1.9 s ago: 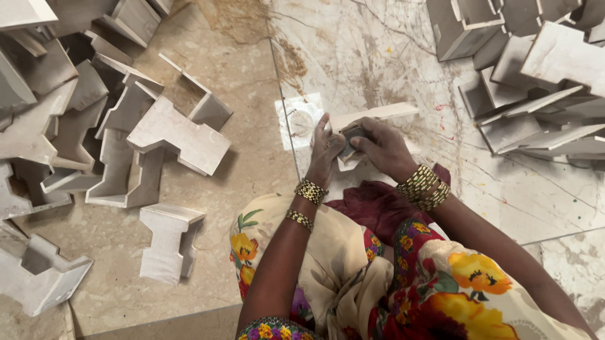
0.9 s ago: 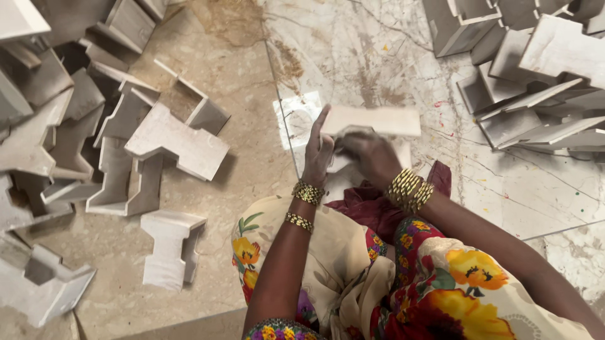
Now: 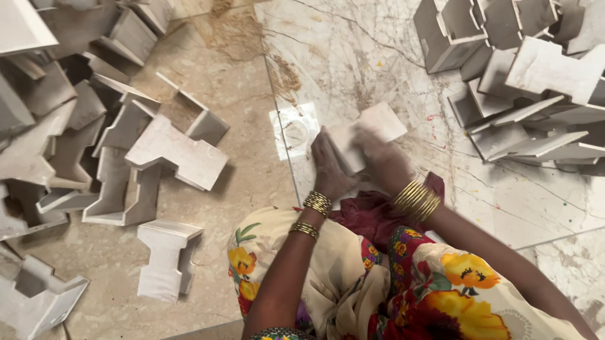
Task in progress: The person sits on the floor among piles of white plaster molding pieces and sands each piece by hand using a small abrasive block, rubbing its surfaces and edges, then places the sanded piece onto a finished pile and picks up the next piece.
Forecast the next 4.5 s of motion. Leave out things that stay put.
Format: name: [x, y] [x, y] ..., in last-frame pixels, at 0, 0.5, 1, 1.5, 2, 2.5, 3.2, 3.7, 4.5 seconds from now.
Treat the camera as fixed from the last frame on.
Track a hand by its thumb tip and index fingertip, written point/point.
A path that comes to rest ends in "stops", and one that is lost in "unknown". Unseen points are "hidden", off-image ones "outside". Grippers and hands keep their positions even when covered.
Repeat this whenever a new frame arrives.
white notched U-shaped molding piece: [364, 135] [374, 138] [370, 145] [353, 153] [362, 146] [363, 128] [350, 136] [222, 63] [90, 120]
small dark abrasive block: [339, 140] [338, 133] [387, 107] [376, 122] [370, 122] [335, 135] [353, 119] [385, 113] hidden
left hand: [372, 180]/[330, 129] [367, 179]/[328, 134] [379, 184]/[337, 127] [368, 184]/[339, 125] [372, 172]/[326, 113] [364, 162]/[334, 123] [364, 162]/[332, 124] [254, 92]/[200, 80] [100, 140]/[63, 182]
right hand: [368, 145]/[360, 136] [347, 146]/[343, 129] [391, 122]/[383, 108] [385, 128]/[378, 116] [385, 133]/[373, 120] [354, 157]/[343, 139] [374, 150]/[361, 129] [398, 108]/[392, 101] outside

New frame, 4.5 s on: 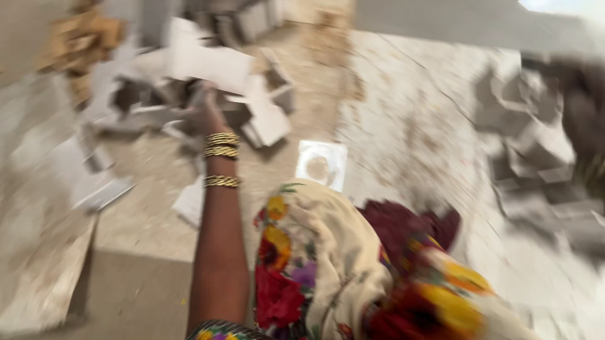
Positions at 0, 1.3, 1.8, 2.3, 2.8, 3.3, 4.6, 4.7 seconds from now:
white notched U-shaped molding piece: hidden [452, 72] [406, 133] [398, 152] [398, 147] [401, 152] [408, 156] [404, 161]
small dark abrasive block: hidden [477, 79] [428, 142] [397, 150] [415, 135] [419, 145] [376, 146] [378, 130]
left hand: [210, 78]/[163, 100] [388, 130]/[373, 116] [393, 158]/[385, 150] [386, 173]/[385, 157] [392, 168]/[388, 154] [400, 151]/[391, 135] [379, 145]/[385, 132] [380, 134]/[384, 118]
right hand: [568, 75]/[559, 68] [462, 99]/[463, 95] [426, 155]/[421, 148] [409, 149]/[410, 140] [413, 149]/[412, 136] [418, 153]/[414, 143] [420, 153]/[410, 156] [421, 153]/[410, 157]

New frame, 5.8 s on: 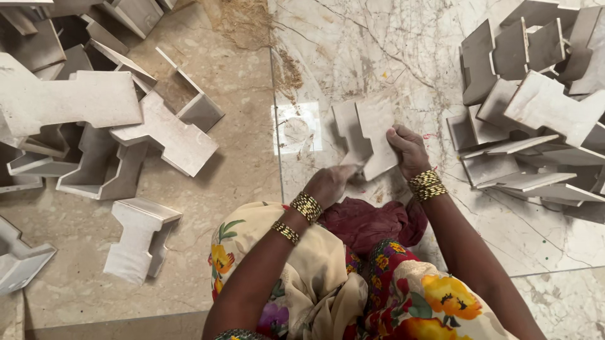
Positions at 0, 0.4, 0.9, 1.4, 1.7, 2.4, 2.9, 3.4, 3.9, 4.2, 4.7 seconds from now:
white notched U-shaped molding piece: [366, 139] [375, 134] [374, 144] [360, 143] [339, 133] [342, 147] [338, 149] [340, 155] [341, 147] [370, 117] [352, 132]
small dark abrasive block: [357, 176] hidden hidden hidden hidden hidden hidden hidden hidden [322, 144] [317, 142]
left hand: [353, 174]/[361, 167] [375, 182]/[384, 166] [373, 182]/[378, 169] [372, 167]/[377, 145] [354, 165]/[355, 153] [340, 168]/[347, 163] [316, 148]/[320, 136] [352, 169]/[351, 165] [348, 186]/[370, 186] [316, 156]/[323, 143] [310, 139]/[309, 129]
right hand: [388, 124]/[381, 132] [390, 131]/[408, 115] [385, 165]/[391, 134] [367, 166]/[372, 133] [361, 159]/[372, 124] [347, 157]/[348, 127] [350, 158]/[345, 123] [348, 164]/[340, 128] [347, 149]/[350, 121] [373, 115]/[363, 117] [374, 121]/[377, 112]

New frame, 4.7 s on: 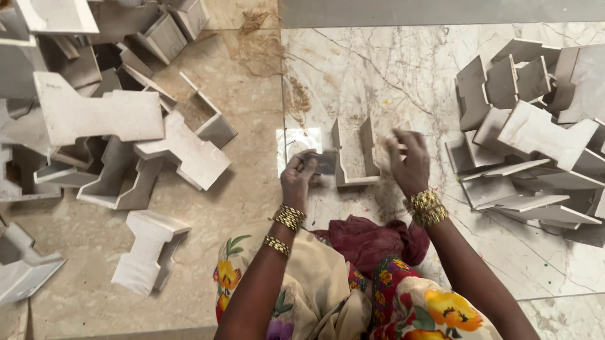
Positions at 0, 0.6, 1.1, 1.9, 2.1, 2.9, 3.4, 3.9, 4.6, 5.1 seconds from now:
white notched U-shaped molding piece: [356, 154] [347, 144] [336, 147] [331, 150] [335, 162] [349, 174] [350, 175] [349, 165] [347, 168] [328, 154]
small dark abrasive block: [322, 163] [414, 149] [352, 137] [339, 176] [356, 156] [349, 154] [352, 143] [382, 176] [378, 147] [384, 166]
left hand: [316, 160]/[315, 151] [347, 159]/[337, 148] [345, 172]/[336, 152] [349, 182]/[333, 164] [354, 195]/[337, 172] [364, 210]/[346, 181] [363, 209]/[345, 181] [362, 202]/[345, 180] [334, 172]/[336, 172] [305, 161]/[310, 159]
right hand: [377, 144]/[380, 137] [404, 154]/[407, 146] [348, 161]/[344, 140] [357, 182]/[347, 166] [353, 181]/[349, 161] [350, 149]/[343, 134] [353, 168]/[349, 147] [381, 190]/[378, 177] [382, 155]/[376, 144] [380, 169]/[374, 161]

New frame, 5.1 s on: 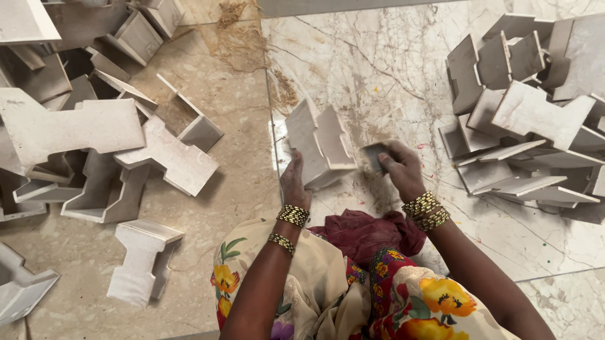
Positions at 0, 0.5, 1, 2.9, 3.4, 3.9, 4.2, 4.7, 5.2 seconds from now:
white notched U-shaped molding piece: [320, 146] [320, 140] [317, 144] [139, 203] [130, 213] [151, 222] stops
white notched U-shaped molding piece: [542, 114] [542, 114] [542, 114] [542, 114] [542, 114] [545, 114] [463, 93] [337, 171] [327, 157]
small dark abrasive block: [376, 156] [357, 156] [364, 160] [367, 171] [429, 147] [491, 113] [427, 141] [353, 192] [375, 148]
left hand: [296, 156]/[301, 153] [307, 157]/[313, 161] [300, 158]/[306, 161] [171, 201]/[159, 203] [153, 223]/[163, 220] [161, 249]/[170, 232] [208, 225]/[230, 209] [283, 165]/[302, 162] [314, 169]/[313, 158]
right hand: [373, 159]/[366, 151] [365, 162]/[361, 153] [369, 158]/[368, 152] [368, 167]/[369, 161] [440, 141]/[435, 133] [520, 113]/[504, 113] [439, 124]/[438, 130] [359, 204]/[354, 191] [379, 167]/[380, 151]

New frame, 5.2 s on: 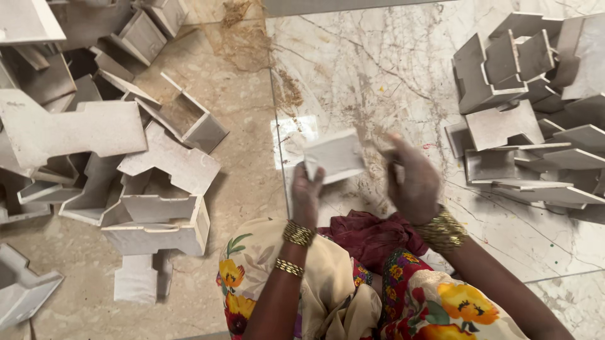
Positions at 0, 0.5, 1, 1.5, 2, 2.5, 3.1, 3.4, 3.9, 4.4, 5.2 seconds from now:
white notched U-shaped molding piece: [335, 157] [346, 159] [326, 152] [324, 162] [352, 177] [355, 172] [355, 170] [350, 166] [347, 180] [357, 182] [368, 176]
small dark abrasive block: [382, 147] [343, 172] [386, 144] [350, 167] [344, 139] [356, 137] [351, 146] [354, 151] [359, 161] hidden hidden
left hand: [319, 169]/[318, 158] [352, 189]/[340, 160] [355, 192]/[343, 192] [353, 198]/[338, 182] [357, 212]/[342, 186] [359, 210]/[346, 182] [357, 205]/[342, 185] [348, 197]/[351, 192] [335, 177]/[315, 169] [357, 195]/[334, 162] [344, 197]/[337, 158]
right hand: [385, 166]/[387, 150] [356, 175]/[347, 160] [380, 163]/[377, 154] [351, 184]/[344, 171] [352, 163]/[345, 152] [360, 162]/[357, 152] [356, 165]/[352, 152] [397, 184]/[386, 173] [376, 169]/[367, 163] [373, 173]/[371, 164] [365, 213]/[356, 200]

